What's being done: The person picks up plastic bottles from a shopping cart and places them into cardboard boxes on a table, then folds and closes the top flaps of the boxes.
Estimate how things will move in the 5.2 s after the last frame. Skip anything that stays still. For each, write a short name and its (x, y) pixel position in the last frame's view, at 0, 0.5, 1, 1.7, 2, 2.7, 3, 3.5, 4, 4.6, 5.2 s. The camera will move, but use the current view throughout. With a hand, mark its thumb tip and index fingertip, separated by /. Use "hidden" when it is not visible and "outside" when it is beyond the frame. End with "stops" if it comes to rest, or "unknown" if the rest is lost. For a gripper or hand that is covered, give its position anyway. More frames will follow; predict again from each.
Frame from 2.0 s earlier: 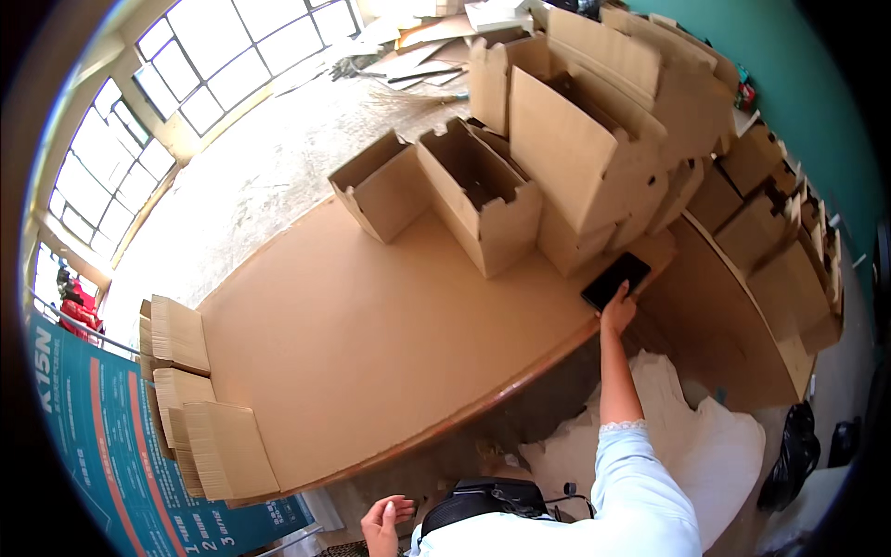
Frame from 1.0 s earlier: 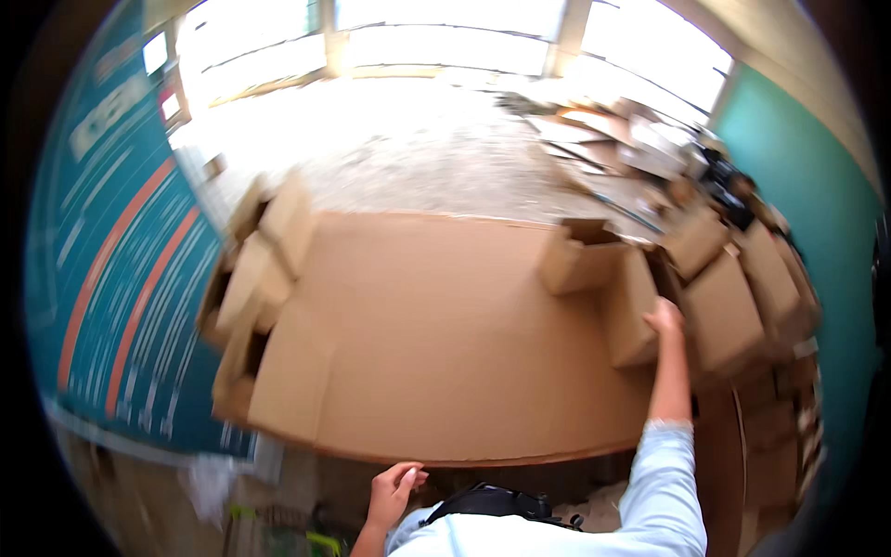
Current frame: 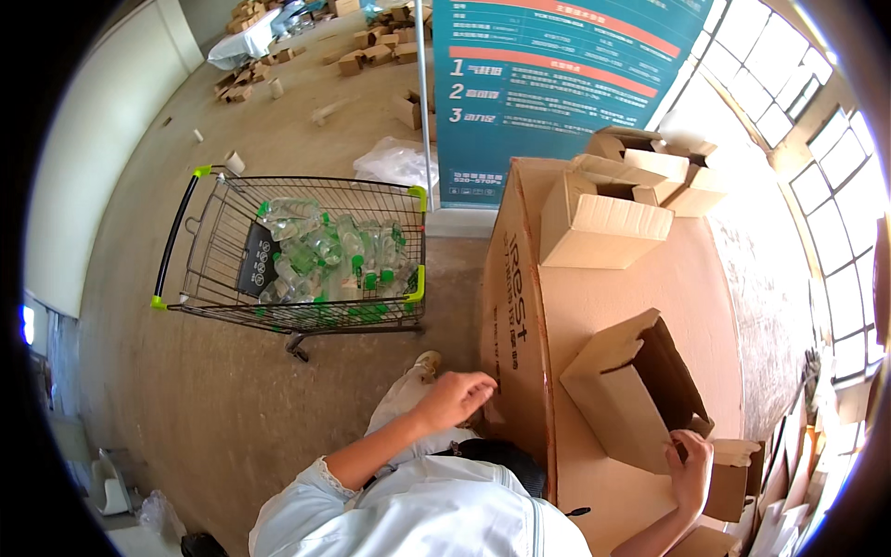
open brown cardboard box: (636, 390) (638, 393) (613, 362) (625, 367) (648, 394) (626, 385) (627, 386) (625, 388) (611, 379) (621, 384) (629, 391)
clear bottle with green cap: hidden hidden hidden (468, 177) (649, 374) (625, 375) (618, 375) (608, 375) stops
left hand: (489, 392)/(491, 384) (357, 257)/(354, 264) (354, 244)/(352, 261) (407, 218)/(427, 191) (669, 379)/(680, 342) (603, 383)/(601, 378) (597, 380)/(594, 375) (631, 330)/(644, 329) (377, 248)/(374, 251) (398, 245)/(381, 251) (375, 165)/(397, 163)
right hand: (668, 451)/(676, 436) (656, 461)/(668, 447) (607, 426)/(617, 406) (618, 427)/(624, 415) (612, 440)/(618, 431) (594, 436)/(601, 429) (604, 443)/(608, 427) (620, 449)/(622, 431) (619, 455)/(626, 430) (595, 465)/(615, 439) (593, 432)/(601, 423)

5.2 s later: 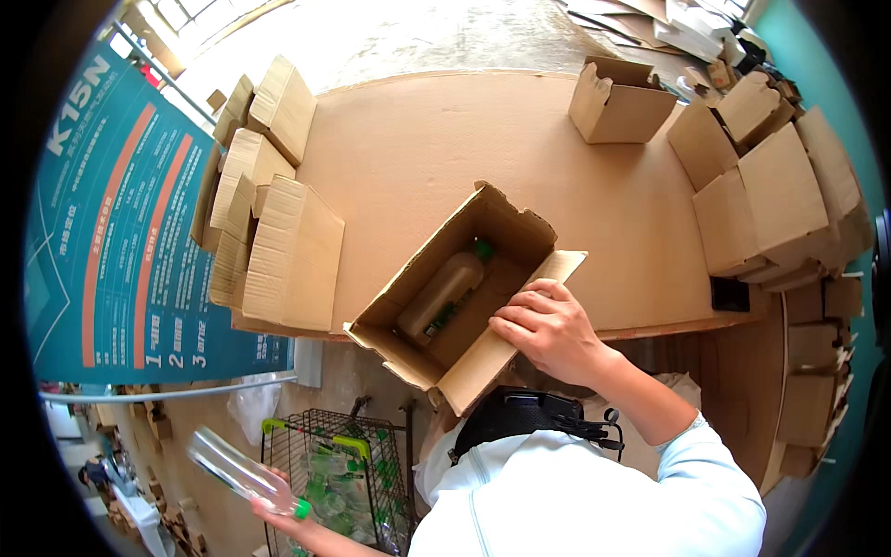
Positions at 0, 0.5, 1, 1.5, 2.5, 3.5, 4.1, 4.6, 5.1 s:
open brown cardboard box: (464, 295) (493, 261) (486, 276) (472, 271) (427, 168) (309, 135) stops
clear bottle with green cap: (444, 292) (444, 292) (444, 292) (444, 292) (417, 183) (313, 148) (309, 146) hidden hidden
clear bottle with green cap: (245, 472) (483, 301) (491, 296) (503, 285) (448, 184) hidden hidden hidden hidden
left hand: (244, 498)/(240, 468) (462, 350)/(426, 275) (459, 346)/(456, 341) (335, 383)/(333, 330) (448, 255)/(370, 232) (335, 361)/(303, 361) (330, 314)/(323, 321) (330, 305)/(326, 312) (364, 354)/(339, 339)
right hand: (512, 332)/(501, 323) (524, 326)/(516, 310) (523, 334)/(514, 320) (606, 255)/(606, 223) (470, 218)/(491, 170) (346, 173)/(363, 133) (336, 216)/(344, 215) (328, 229)/(334, 224) (587, 94)/(605, 71)

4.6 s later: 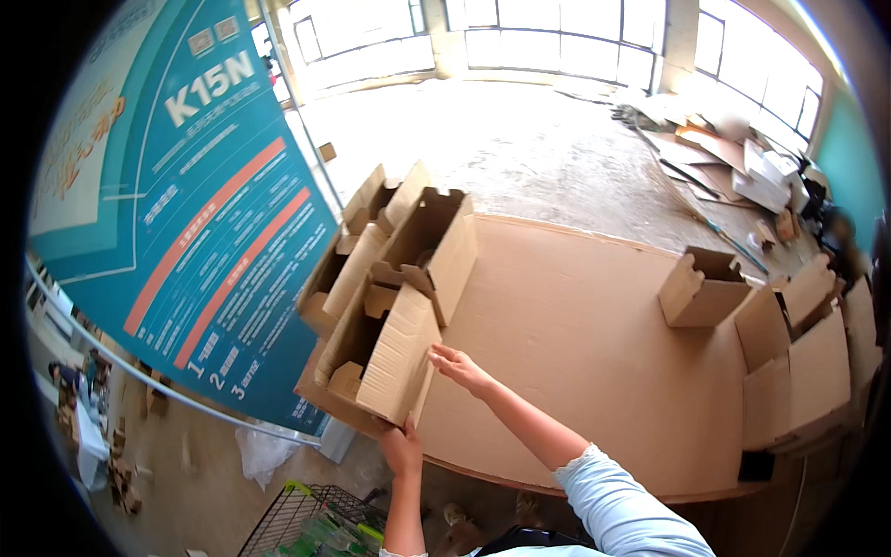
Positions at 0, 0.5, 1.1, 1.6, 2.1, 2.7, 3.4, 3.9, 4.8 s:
small open cardboard box: (703, 288) (705, 289) (635, 326) (606, 424) (596, 420) (561, 431) (557, 456) (561, 457) (560, 437)
clear bottle with green cap: hidden hidden hidden hidden hidden hidden hidden (331, 527) (547, 470)
left hand: (407, 415)/(399, 419) (424, 467)/(405, 447) (487, 463)/(481, 451) (583, 442)/(575, 418) (568, 443)/(560, 428) (385, 506)/(391, 495) (346, 530)/(343, 540) (310, 523)/(326, 529) (535, 487)/(531, 454)
right hand: (430, 352)/(431, 345) (679, 279)/(698, 258) (640, 357)/(635, 351) (616, 487)/(619, 469) (636, 421)/(641, 422) (595, 435)/(600, 442) (565, 479)/(580, 486) (580, 481)/(592, 490) (597, 442)/(601, 435)

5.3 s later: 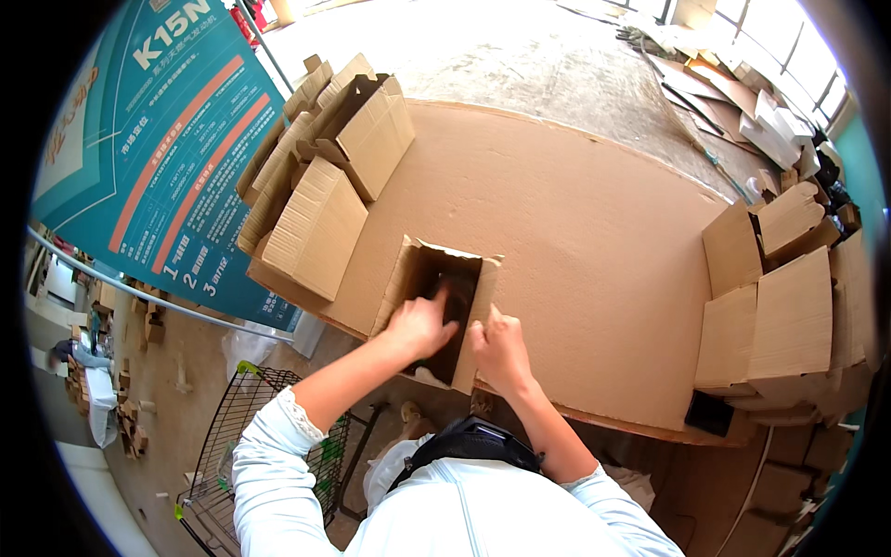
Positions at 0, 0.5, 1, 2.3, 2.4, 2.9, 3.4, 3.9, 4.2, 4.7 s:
small open cardboard box: (440, 313) (433, 312) (437, 303) (444, 126) (438, 122) (429, 113) stops
clear bottle with green cap: (448, 304) (457, 310) (451, 287) (457, 130) (451, 126) (440, 115) (436, 115) hidden hidden hidden
narrow open cardboard box: (792, 320) (792, 320) (792, 320) (792, 320) (792, 320) (792, 320) (792, 320) (792, 320) (792, 320) (797, 338)
left hand: (456, 330)/(439, 282) (451, 366)/(461, 293) (456, 333)/(463, 297) (407, 297)/(393, 263) (408, 297)/(395, 265) (409, 297)/(398, 267) (404, 296)/(394, 268) (393, 284)/(390, 260) (387, 281)/(384, 258) (386, 278)/(385, 257)
right hand: (474, 324)/(478, 316) (485, 319)/(489, 321) (488, 314)/(492, 316) (451, 179)/(487, 141) (440, 175)/(480, 140) (439, 163)/(471, 126) (433, 181)/(455, 158) (580, 300)/(593, 284) (838, 389)/(844, 379) (803, 343)/(812, 361)

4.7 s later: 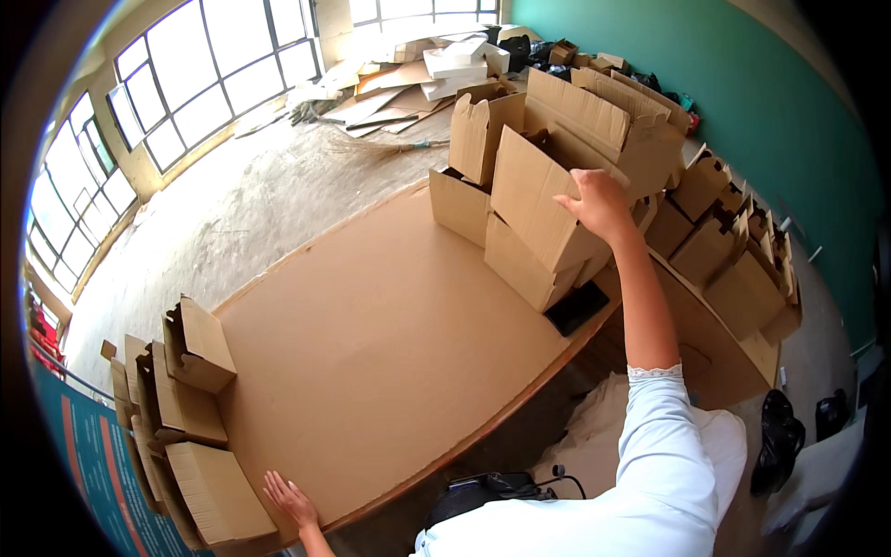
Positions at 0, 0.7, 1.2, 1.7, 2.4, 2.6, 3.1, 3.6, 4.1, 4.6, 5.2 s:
narrow open cardboard box: (550, 199) (300, 418) (314, 460) (314, 473) (317, 461) (318, 463) (315, 467) (317, 461) (309, 464) (308, 460) (315, 449)
clear bottle with green cap: hidden hidden hidden outside outside outside (281, 520) (317, 482) (307, 457) (321, 458) (316, 473)
left hand: (289, 484)/(272, 472) (324, 532)/(313, 520) outside outside outside outside (268, 521)/(276, 490) (321, 458)/(306, 452) (333, 467)/(292, 447) (353, 473)/(296, 445) (363, 443)/(351, 420)
right hand: (556, 197)/(580, 193) (303, 458)/(314, 453) (299, 485)/(299, 467) (353, 503)/(319, 487) (365, 492)/(334, 480) (364, 501)/(355, 496) (366, 514)/(360, 514) (350, 518)/(340, 515) (353, 519)/(340, 517) (366, 516)/(359, 514) (364, 505)/(362, 503)

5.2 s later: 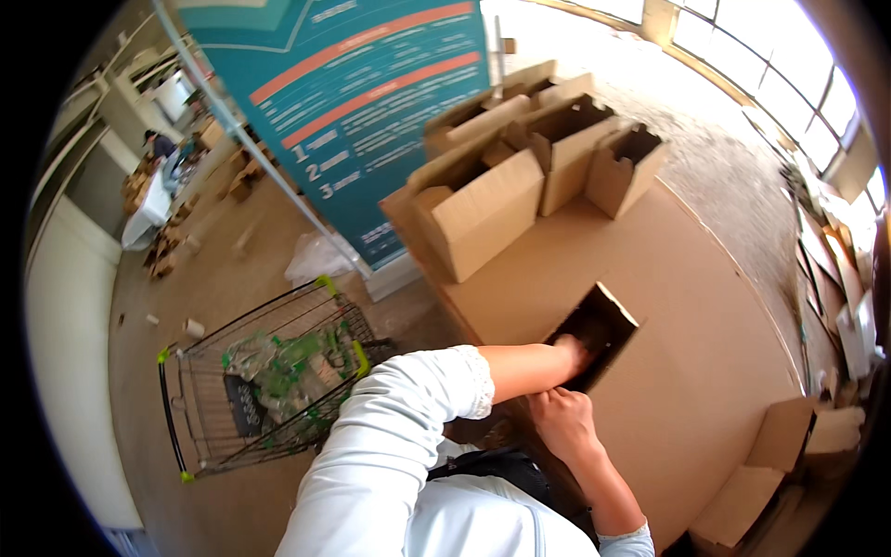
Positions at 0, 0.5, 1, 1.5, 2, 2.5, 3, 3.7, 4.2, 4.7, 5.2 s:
narrow open cardboard box: (588, 341) (593, 349) (579, 343) (584, 221) (579, 206) stops
clear bottle with green cap: (575, 355) (577, 368) (574, 343) (587, 223) (581, 208) hidden hidden hidden hidden hidden hidden
large open cardboard box: hidden hidden hidden hidden hidden hidden hidden hidden (721, 363) (585, 368) (595, 337)
left hand: (576, 374)/(597, 358) (586, 357)/(610, 332) (513, 379)/(522, 337) (545, 258)/(534, 227) (553, 271)/(539, 233) (518, 298)/(524, 265) (530, 324)/(544, 307) (540, 325)/(551, 321) (589, 365)/(605, 330) (561, 367)/(559, 305) (376, 320)/(381, 316)
right hand: (534, 403)/(537, 401) (598, 399)/(619, 378) (583, 369)/(609, 359) (596, 225)/(601, 238) (592, 209)/(594, 216) (578, 300)/(574, 294) (778, 488)/(787, 480) unknown

